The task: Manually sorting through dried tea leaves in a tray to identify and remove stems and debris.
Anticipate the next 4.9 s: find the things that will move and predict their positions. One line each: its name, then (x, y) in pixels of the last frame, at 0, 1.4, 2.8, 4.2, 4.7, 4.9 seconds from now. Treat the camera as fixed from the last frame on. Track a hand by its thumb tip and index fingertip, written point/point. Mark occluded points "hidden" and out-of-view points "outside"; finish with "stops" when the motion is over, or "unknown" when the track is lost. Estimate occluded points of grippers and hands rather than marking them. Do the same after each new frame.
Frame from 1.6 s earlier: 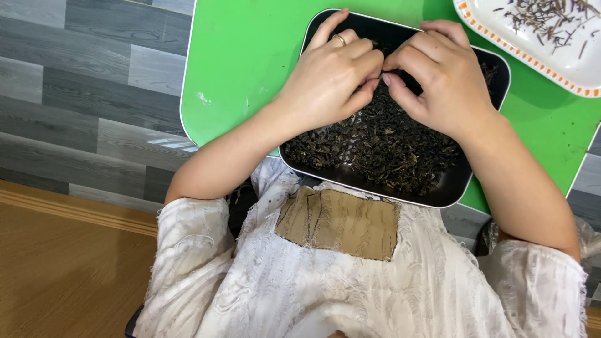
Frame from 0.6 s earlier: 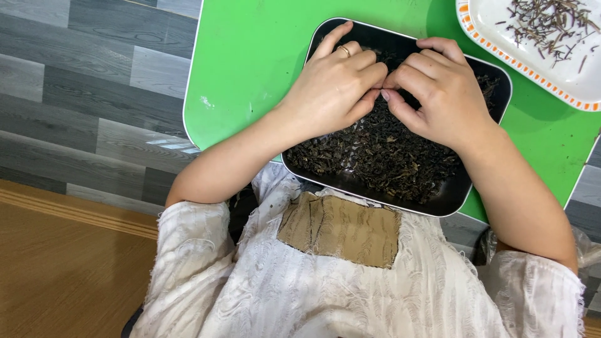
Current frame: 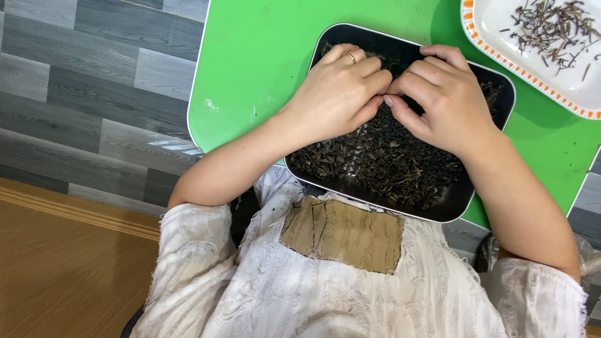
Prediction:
loose dark dried tea leaves: (384, 150) (384, 150) (376, 150) (393, 130) (381, 152) (380, 152)
left hand: (382, 98)/(375, 90) (340, 54)/(355, 41) (350, 53)/(364, 49) (361, 48)/(372, 47) stops
right hand: (386, 90)/(399, 93) (383, 95)/(388, 84) (360, 104)/(362, 97) (555, 2)/(558, 10) (350, 117)/(343, 113) (344, 114)/(335, 111)

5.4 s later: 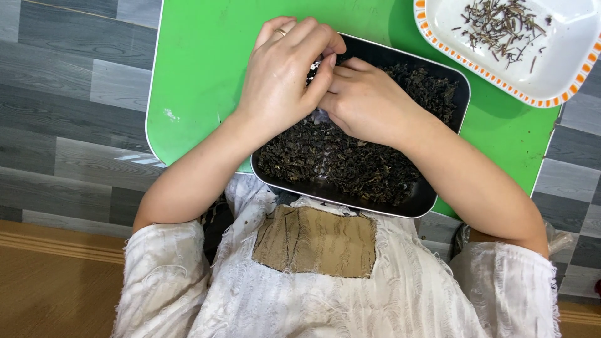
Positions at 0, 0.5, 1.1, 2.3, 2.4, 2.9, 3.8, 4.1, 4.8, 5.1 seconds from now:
loose dark dried tea leaves: (354, 150) (355, 149) (352, 162) (364, 133) (364, 133) (364, 133) (346, 138) (358, 133) (355, 154) (351, 153)
left hand: (326, 55)/(333, 54) (327, 56)/(334, 55) (327, 53)/(334, 53) (338, 62)/(344, 57) (339, 63)/(347, 55) (328, 44)/(333, 16) (331, 43)/(340, 33) (333, 47)/(344, 34) (312, 29)/(320, 4) (313, 32)/(320, 6)
right hand: (326, 109)/(320, 101) (320, 98)/(326, 93) (326, 113)/(317, 115) (518, 6)/(520, 2) (509, 5)/(515, 2) (314, 156)/(291, 116) (362, 123)/(362, 117) (381, 120)/(383, 108) (317, 113)/(308, 105) (326, 115)/(315, 112)

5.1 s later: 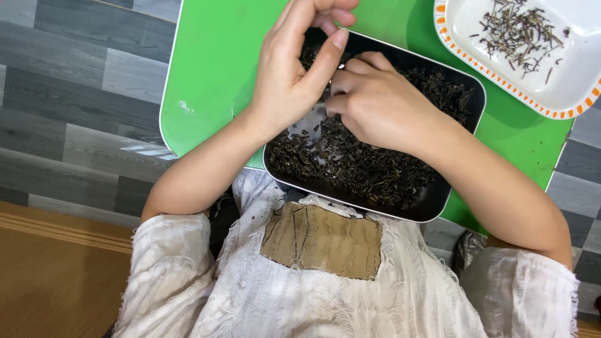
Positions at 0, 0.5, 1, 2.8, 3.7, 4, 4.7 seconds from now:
loose dark dried tea leaves: (366, 155) (365, 156) (366, 159) (386, 97) stops
left hand: (339, 31)/(349, 6) (340, 34)/(351, 10) (342, 35)/(354, 14) (346, 38)/(359, 26) (357, 49)/(370, 38) (358, 52)/(373, 44) (362, 54)/(374, 49)
right hand: (341, 116)/(330, 112) (338, 117)/(332, 117) (346, 123)/(326, 121) (550, 27)/(555, 24) (331, 153)/(356, 154) stops

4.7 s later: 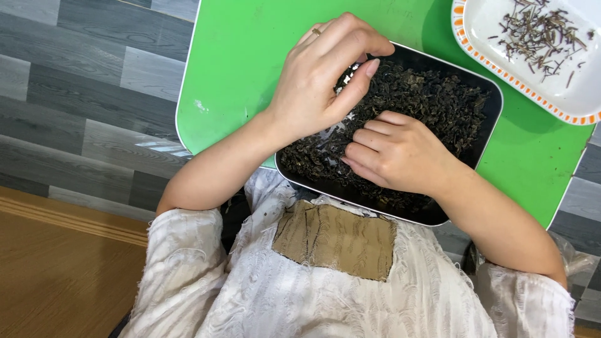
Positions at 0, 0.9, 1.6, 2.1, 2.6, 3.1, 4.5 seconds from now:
left hand: (373, 59)/(385, 53) (375, 62)/(387, 58) (375, 64)/(387, 60) (375, 66)/(385, 61) stops

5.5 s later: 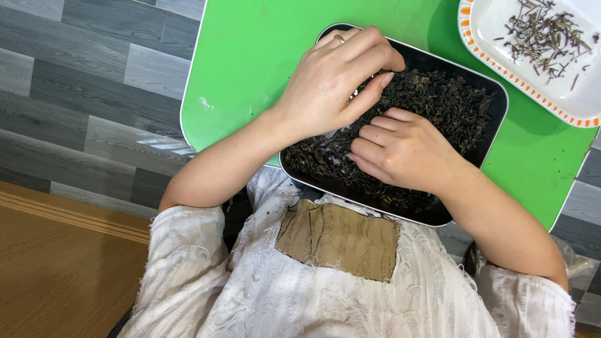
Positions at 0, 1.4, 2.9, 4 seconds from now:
loose dark dried tea leaves: (404, 101) (384, 151) stops
left hand: (386, 71)/(396, 69) (355, 26)/(358, 16) (359, 31)/(376, 14) (342, 13)/outside
right hand: (346, 151)/(369, 153) (351, 89)/(350, 78) (342, 90)/(335, 83) (343, 90)/(333, 72)

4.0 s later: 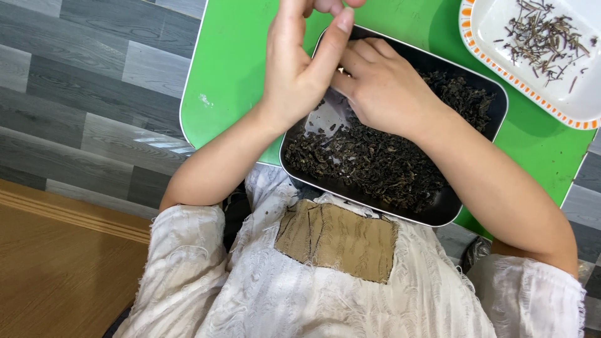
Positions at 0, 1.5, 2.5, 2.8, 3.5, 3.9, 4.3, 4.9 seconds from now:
loose dark dried tea leaves: (387, 152) (385, 152) (390, 168) (409, 115) (408, 114) (391, 151) stops
left hand: (346, 15)/outside (352, 22)/(363, 8) (358, 25)/(372, 7) (357, 26)/(373, 10) (357, 27)/(374, 10) (369, 37)/(384, 26) (389, 76)/(394, 70) (396, 119)/(392, 114)
right hand: (344, 92)/(334, 74) (339, 104)/(336, 89) (345, 127)/(341, 120) (324, 132)/(320, 131) (327, 125)/(312, 122) (376, 123)/(385, 130) (404, 108)/(410, 116) (399, 109)/(406, 114)

